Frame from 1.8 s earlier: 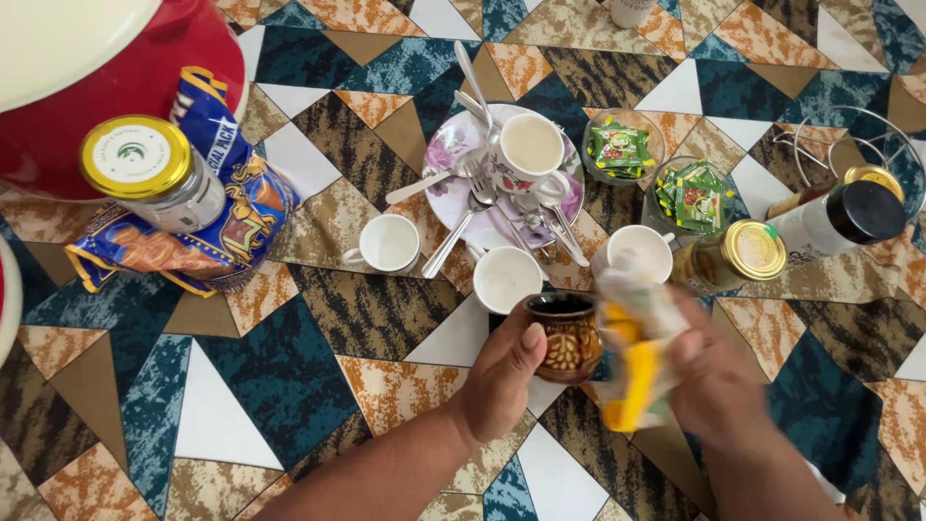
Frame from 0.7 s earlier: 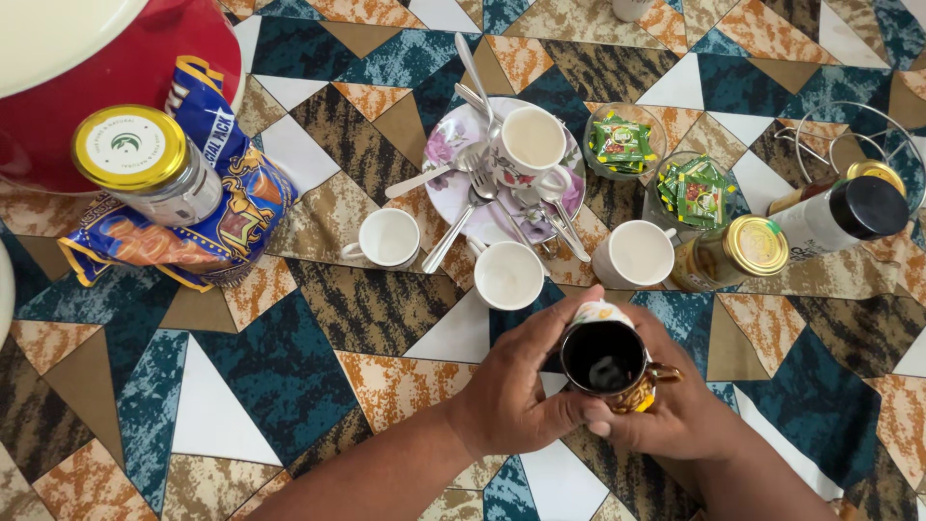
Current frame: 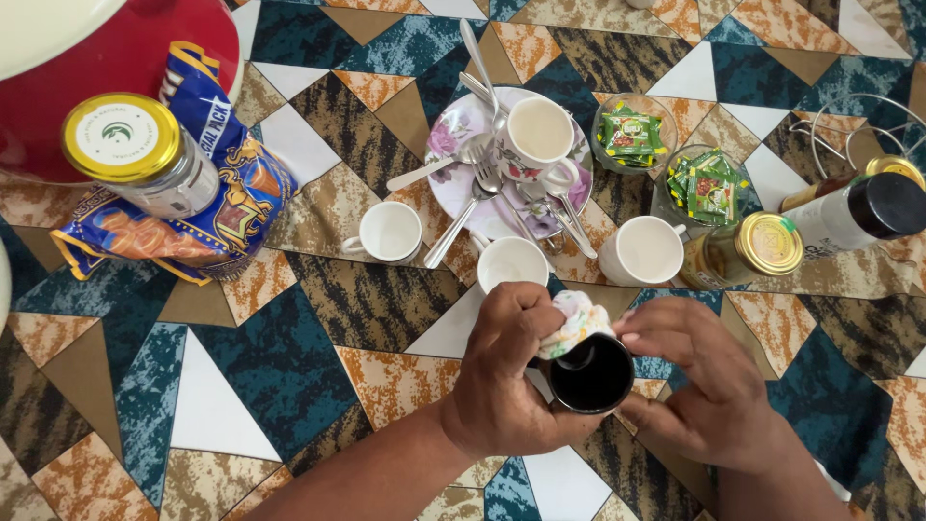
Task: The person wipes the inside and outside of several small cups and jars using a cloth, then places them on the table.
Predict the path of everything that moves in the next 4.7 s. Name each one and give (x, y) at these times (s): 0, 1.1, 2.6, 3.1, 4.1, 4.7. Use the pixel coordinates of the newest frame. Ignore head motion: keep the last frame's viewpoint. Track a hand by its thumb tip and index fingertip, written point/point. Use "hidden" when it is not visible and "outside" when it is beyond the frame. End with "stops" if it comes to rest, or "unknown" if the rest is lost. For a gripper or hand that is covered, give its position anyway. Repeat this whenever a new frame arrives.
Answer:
brown patterned ceramic mug: (590, 373) (656, 311) (619, 304) (618, 311) (604, 389) (620, 397)
white floral cloth with yellow trim: (573, 324) (587, 323) (576, 345) (576, 347) (561, 378) (568, 378)
left hand: (603, 397)/(562, 318) (545, 340)/(587, 312) (584, 354)/(583, 280) (593, 376)/(593, 286) (580, 404)/(596, 331) (577, 403)/(594, 338)
right hand: (615, 401)/(627, 339) (707, 297)/(670, 284) (661, 319)/(627, 331) (654, 320)/(610, 322) (642, 462)/(660, 340) (622, 442)/(645, 366)

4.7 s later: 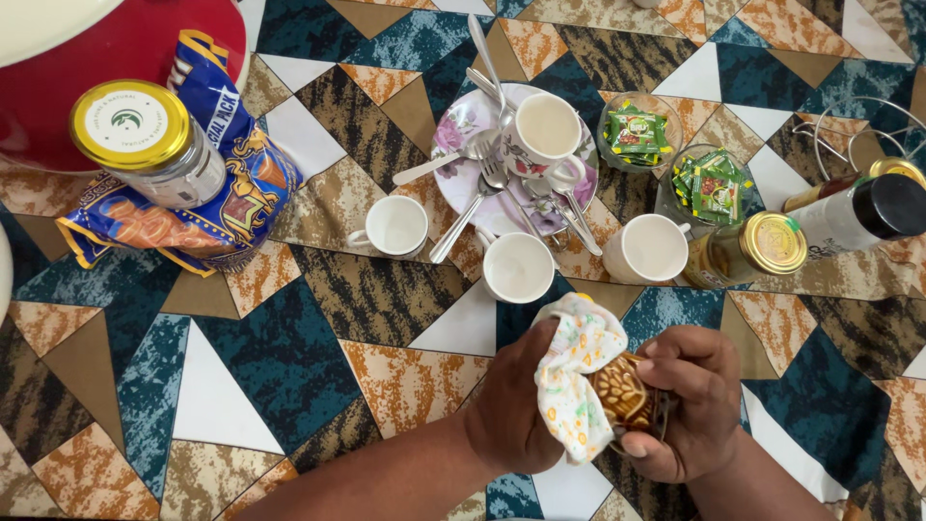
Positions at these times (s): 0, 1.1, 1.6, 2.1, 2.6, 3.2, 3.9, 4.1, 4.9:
brown patterned ceramic mug: (627, 392) (642, 374) (624, 394) (614, 373) (657, 335) (618, 361) (599, 384) (602, 377) (616, 413)
white floral cloth with yellow trim: (574, 373) (592, 365) (569, 356) (559, 346) (581, 362) (579, 366) (563, 378) (568, 380) (576, 398)
left hand: (583, 398)/(601, 334) (626, 438)/(607, 350) (575, 366)/(597, 322) (564, 346)/(583, 327) (593, 367)/(601, 325) (615, 421)/(618, 370) (594, 440)/(608, 340) (603, 429)/(610, 354) (602, 445)/(628, 380)
right hand: (627, 438)/(651, 362) (677, 355)/(623, 322) (629, 428)/(647, 356) (620, 412)/(633, 337) (731, 332)/(671, 285) (641, 417)/(631, 305) (614, 470)/(603, 306) (617, 455)/(619, 321) (616, 501)/(582, 323)

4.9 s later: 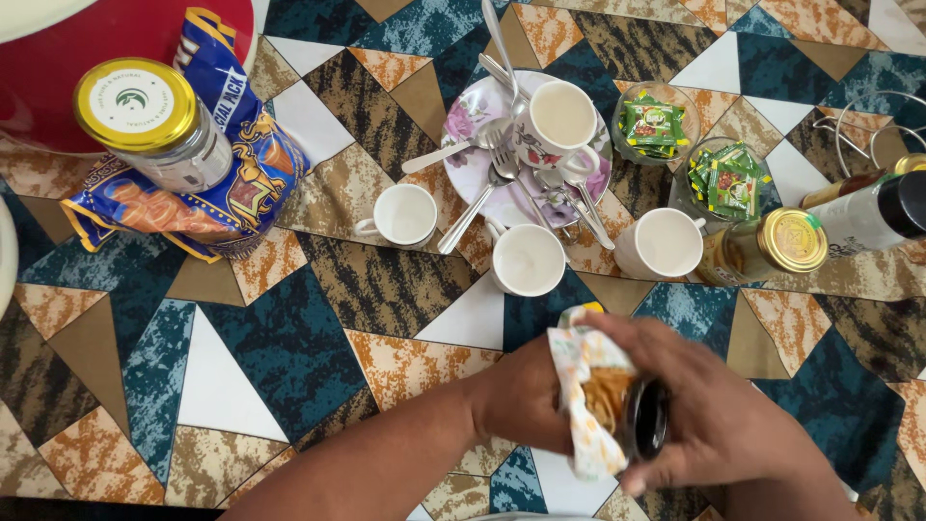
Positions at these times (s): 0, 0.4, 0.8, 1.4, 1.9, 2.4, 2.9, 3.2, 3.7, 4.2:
brown patterned ceramic mug: (625, 410) (626, 385) (616, 361) (614, 353) (625, 372) (718, 331) (705, 232) (690, 238) stops
white floral cloth with yellow trim: (584, 394) (590, 382) (582, 367) (576, 364) (579, 375) (614, 379) (620, 417) (623, 416) (626, 418) (618, 430)
left hand: (611, 442)/(639, 376) (625, 450)/(627, 383) (611, 411)/(619, 343) (616, 410)/(617, 322) (548, 334)/(580, 326) (588, 348)/(624, 358) (625, 405)/(641, 382) (625, 405)/(639, 381) (621, 407)/(636, 373) (616, 421)/(646, 398)
right hand: (623, 499)/(592, 318) (640, 430)/(625, 314) (621, 383)/(647, 325) (623, 403)/(667, 355) (632, 450)/(626, 319) (778, 376)/(745, 274) (686, 257)/(740, 189) (669, 273)/(714, 203) (679, 286)/(736, 193) (621, 437)/(608, 376)

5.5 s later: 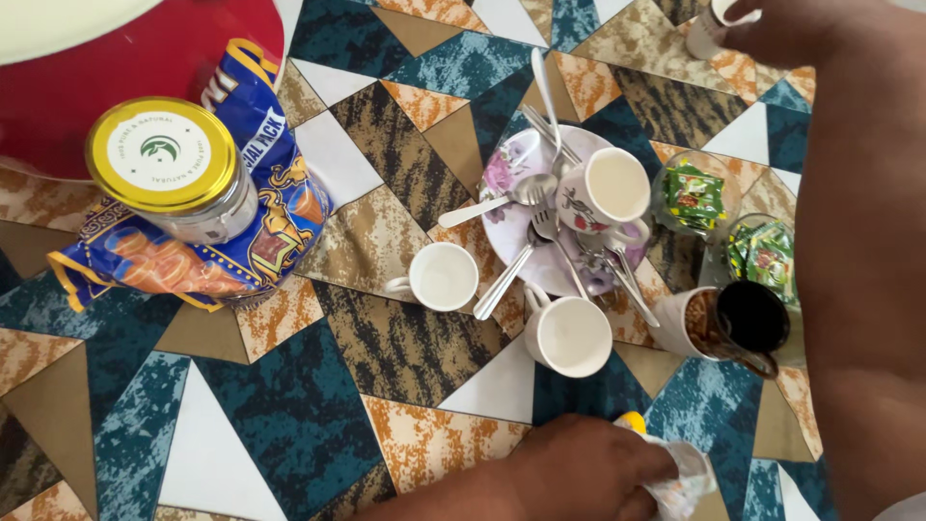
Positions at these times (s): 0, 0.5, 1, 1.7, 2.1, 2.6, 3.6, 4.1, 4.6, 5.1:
white floral cloth with yellow trim: (673, 475) (675, 480) (652, 460) (605, 426) (602, 425) (623, 433) (634, 447) (607, 430) (590, 413) (614, 426)
white cup with patterned rim: (715, 29) (755, 157) (871, 520) (661, 436) (672, 439) (666, 420) (680, 456) (654, 452) (648, 431) (698, 442)
left hand: (645, 502)/(673, 473) (643, 516)/(668, 488) (651, 460)/(664, 448) (611, 407)/(643, 407) (594, 395)/(618, 388) (651, 460)/(675, 424) (667, 487)/(681, 451) (618, 424)/(637, 431) (578, 400)/(588, 390) (631, 431)/(650, 406)
right hand: (727, 29)/(741, 10) (737, 62)/(757, 32) outside (664, 485)/(679, 454) (681, 489)/(683, 457) (666, 472)/(675, 452) outside/(687, 402) (645, 510)/(686, 420) (654, 502)/(687, 402) (742, 516)/(696, 392)

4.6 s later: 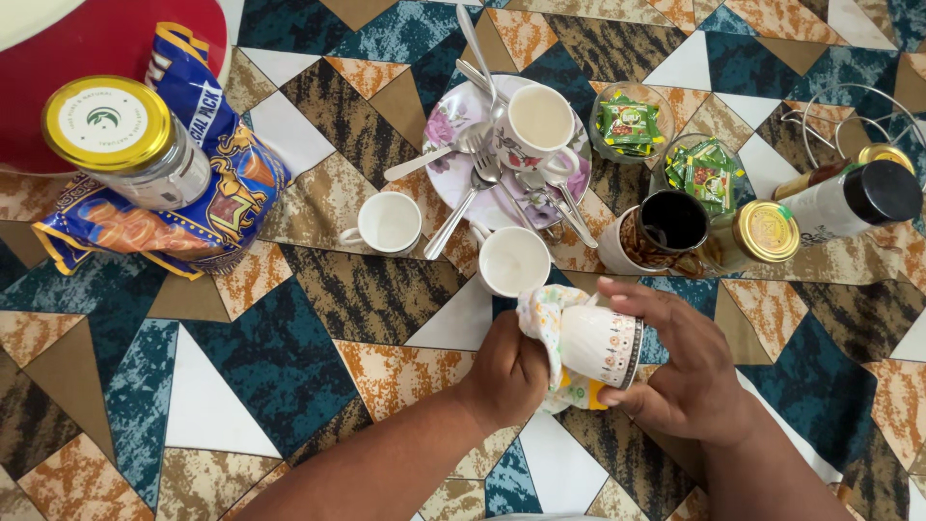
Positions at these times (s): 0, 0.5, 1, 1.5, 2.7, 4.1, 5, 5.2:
white floral cloth with yellow trim: (550, 340) (558, 338) (586, 362) (583, 367) (577, 382) (623, 335) (724, 378) (650, 397)
white cup with patterned rim: (600, 346) (631, 340) (667, 318) (659, 314) (608, 353) (574, 345) (600, 364) (606, 363)
left hand: (536, 329)/(549, 320) (572, 339)/(591, 317) (627, 414)/(618, 352) (616, 426)/(619, 389) (614, 404)/(608, 344) (614, 405)/(582, 312) (606, 384)/(591, 311) (592, 381)/(594, 318)
right hand: (595, 398)/(616, 304) (662, 392)/(631, 298) (736, 313)/(632, 287) (693, 345)/(662, 273) (611, 408)/(634, 313) (619, 399)/(620, 357) (905, 414)/(780, 358) (740, 489)/(662, 391)

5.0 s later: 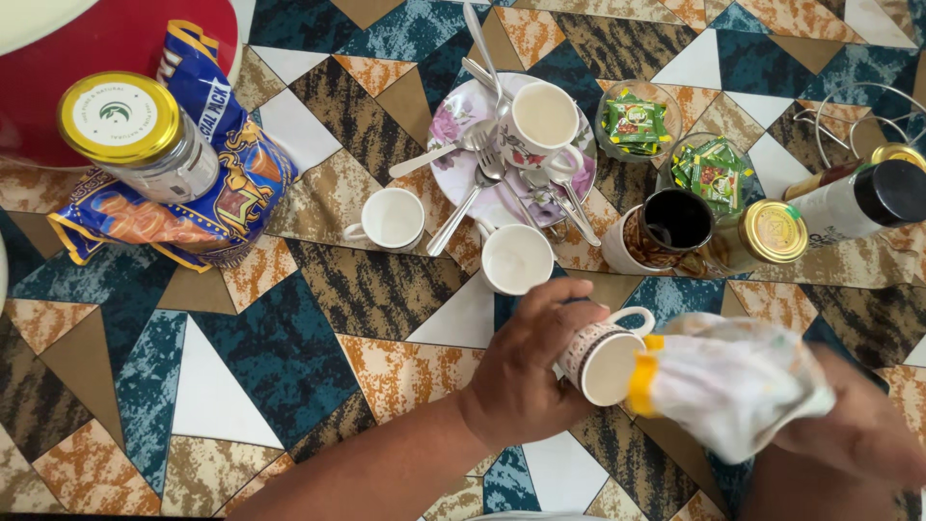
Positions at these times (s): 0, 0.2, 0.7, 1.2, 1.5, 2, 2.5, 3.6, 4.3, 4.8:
white floral cloth with yellow trim: (731, 382) (654, 399) (642, 375) (622, 373) (635, 404) (626, 400) (626, 388) (655, 386) (607, 409) (654, 385)
white cup with patterned rim: (602, 363) (609, 363) (591, 369) (586, 366) (590, 376) (585, 376) (588, 351) (617, 334) (612, 358) (619, 336)
left hand: (608, 384)/(594, 309) (595, 380)/(597, 317) (604, 412)/(581, 325) (606, 417)/(577, 328) (602, 435)/(585, 340) (607, 439)/(588, 335) (610, 402)/(583, 316) (611, 375)/(600, 310) (591, 324)/(588, 355) (611, 369)/(581, 312)
right hand: (919, 424)/(789, 363) (743, 495)/(667, 394) (625, 505)/(625, 417) (584, 478)/(602, 389) (649, 497)/(595, 410) (705, 499)/(586, 401) (616, 399)/(602, 407) (667, 341)/(636, 361) (603, 461)/(595, 406) (683, 330)/(639, 350)

